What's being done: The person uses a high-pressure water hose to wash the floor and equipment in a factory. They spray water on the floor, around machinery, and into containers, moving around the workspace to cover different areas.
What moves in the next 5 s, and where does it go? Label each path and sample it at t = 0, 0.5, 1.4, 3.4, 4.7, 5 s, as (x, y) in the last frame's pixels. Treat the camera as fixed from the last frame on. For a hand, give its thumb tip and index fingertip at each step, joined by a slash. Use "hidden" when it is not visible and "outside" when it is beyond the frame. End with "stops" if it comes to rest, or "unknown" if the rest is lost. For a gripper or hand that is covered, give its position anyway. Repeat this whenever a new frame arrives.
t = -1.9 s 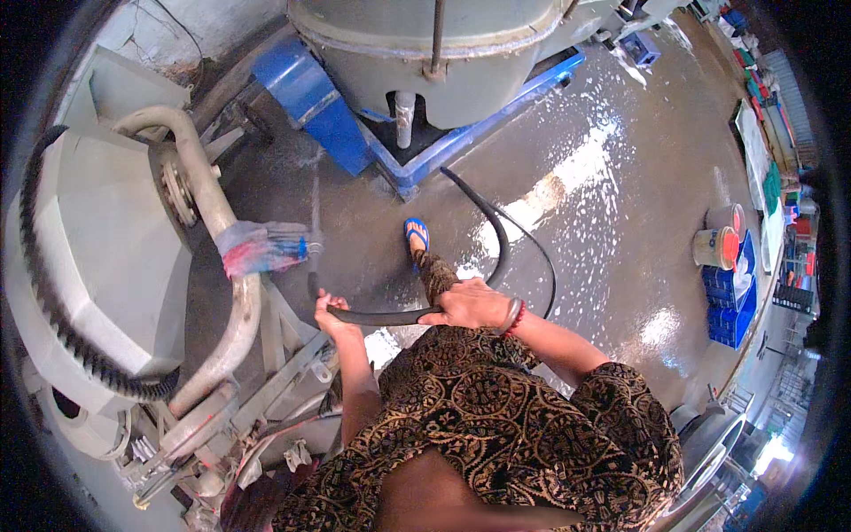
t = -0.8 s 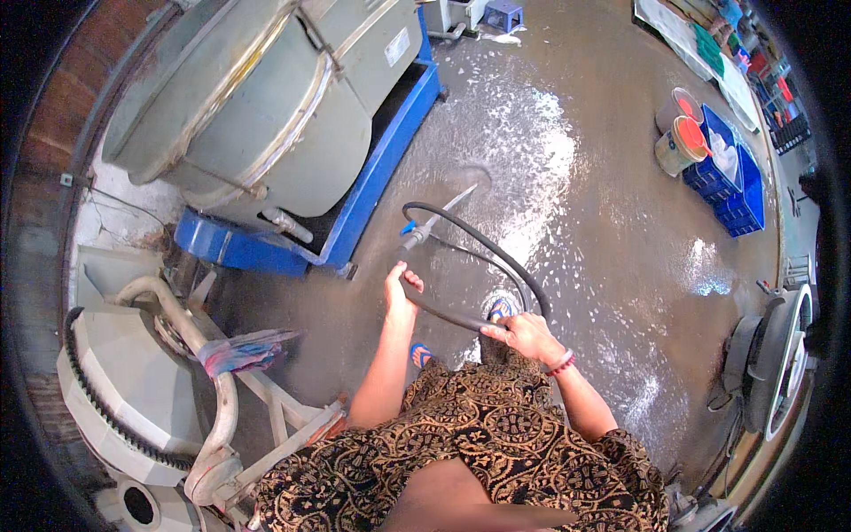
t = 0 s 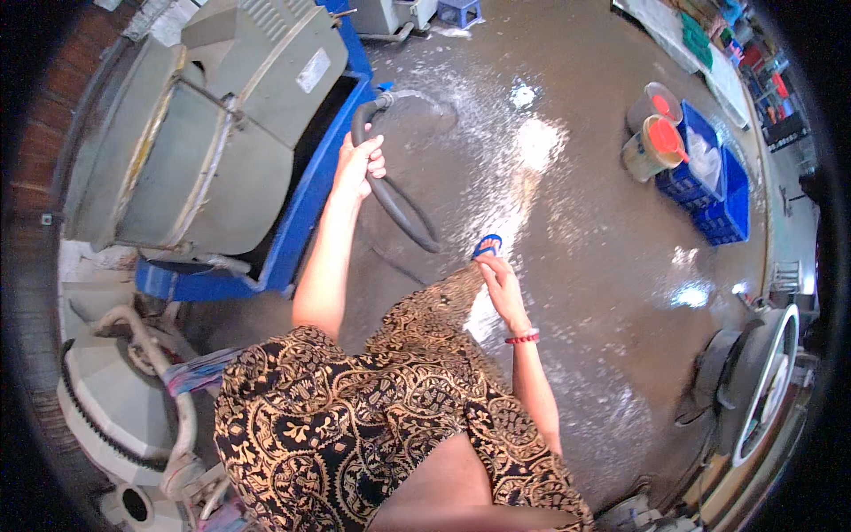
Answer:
black water hose with blue valve: (386, 199) (458, 55) outside outside (584, 5) outside
left hand: (381, 138)/(370, 127) (477, 58)/(463, 50) (543, 1)/(538, 3) outside (589, 5)/(585, 7) outside
right hand: (486, 267)/(483, 261) (593, 349)/(591, 351) (614, 61)/(610, 63) (631, 55)/(631, 58) (610, 17)/(610, 20) (595, 16)/(595, 19)

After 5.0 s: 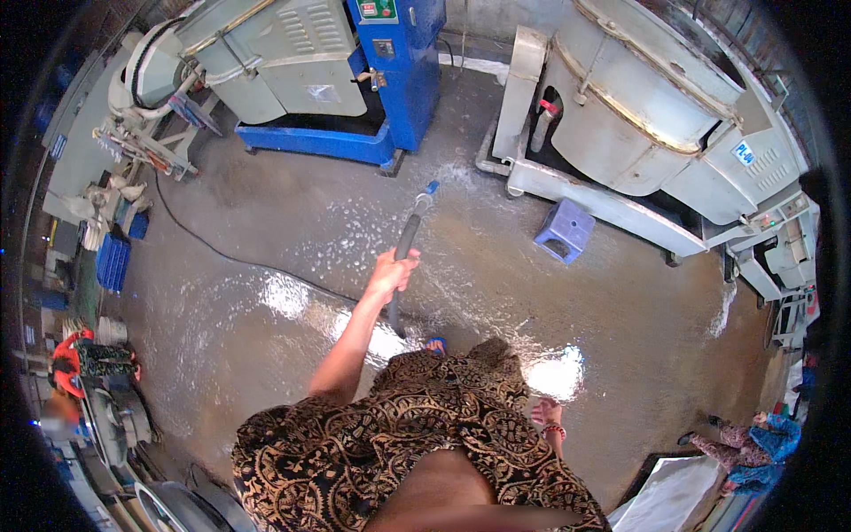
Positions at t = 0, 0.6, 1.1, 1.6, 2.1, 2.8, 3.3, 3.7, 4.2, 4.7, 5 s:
black water hose with blue valve: (404, 246) (439, 87) (455, 40) (461, 36) (461, 30) (482, 34) (486, 45) (486, 45) (464, 45) (444, 76) (435, 147)
left hand: (415, 264)/(415, 257) (443, 89)/(438, 90) (459, 51)/(454, 41) (464, 43)/(460, 42) (467, 35)/(463, 32) (481, 35)/(483, 39) (481, 47)/(484, 49) (484, 46)/(480, 50) (464, 53)/(462, 49) (449, 89)/(443, 86) (440, 161)/(429, 146)
right hand: (541, 400)/(539, 400) (558, 287)/(554, 288) (543, 205)/(541, 212) (518, 180)/(514, 183) (539, 223)/(529, 226) (540, 163)/(530, 170) (520, 162)/(509, 170) (539, 185)/(528, 185) (556, 201)/(552, 204) (568, 206)/(563, 213) (537, 149)/(533, 146)

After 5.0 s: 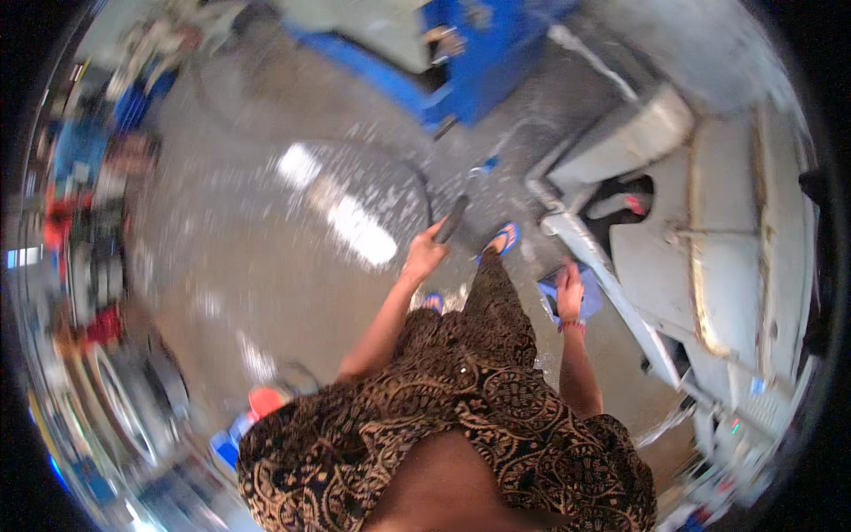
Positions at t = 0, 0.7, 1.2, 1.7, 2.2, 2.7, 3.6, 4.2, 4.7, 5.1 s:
black water hose with blue valve: (449, 223) (382, 267) (259, 217) (196, 181) (137, 154) (110, 106) (146, 31) outside outside (196, 71)
left hand: (445, 248)/(444, 217) (372, 301)/(368, 266) (252, 235)/(252, 222) (176, 201)/(179, 189) (137, 157)/(141, 148) (97, 106)/(99, 107) (107, 30)/(113, 23) outside outside (132, 3)/(132, 2)
right hand: (565, 271)/(565, 262) (405, 218)/(395, 203) (266, 164)/(256, 161) (198, 136)/(205, 126) (164, 95)/(171, 83) (149, 110)/(148, 97) (188, 53)/(191, 49) (172, 11)/(177, 8) (173, 16)/(178, 10) (202, 38)/(208, 37)

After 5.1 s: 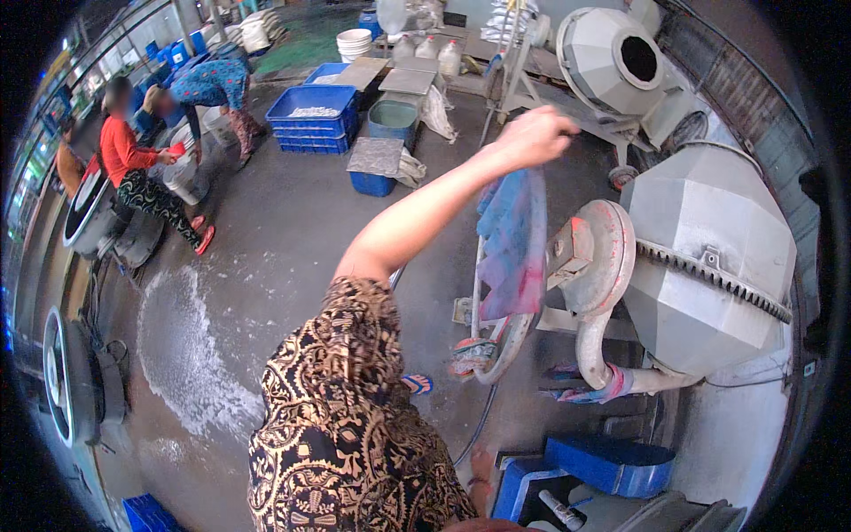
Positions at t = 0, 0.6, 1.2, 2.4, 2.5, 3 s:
left hand: (553, 143)/(557, 134) (312, 302)/(308, 296) (369, 192)/(373, 193) (441, 40)/(444, 37) (445, 38)/(448, 36) (407, 83)/(407, 88)
right hand: (470, 449)/(475, 445) (443, 404)/(444, 404) (455, 136)/(452, 122) (492, 31)/(491, 23) (488, 26)/(488, 18) outside

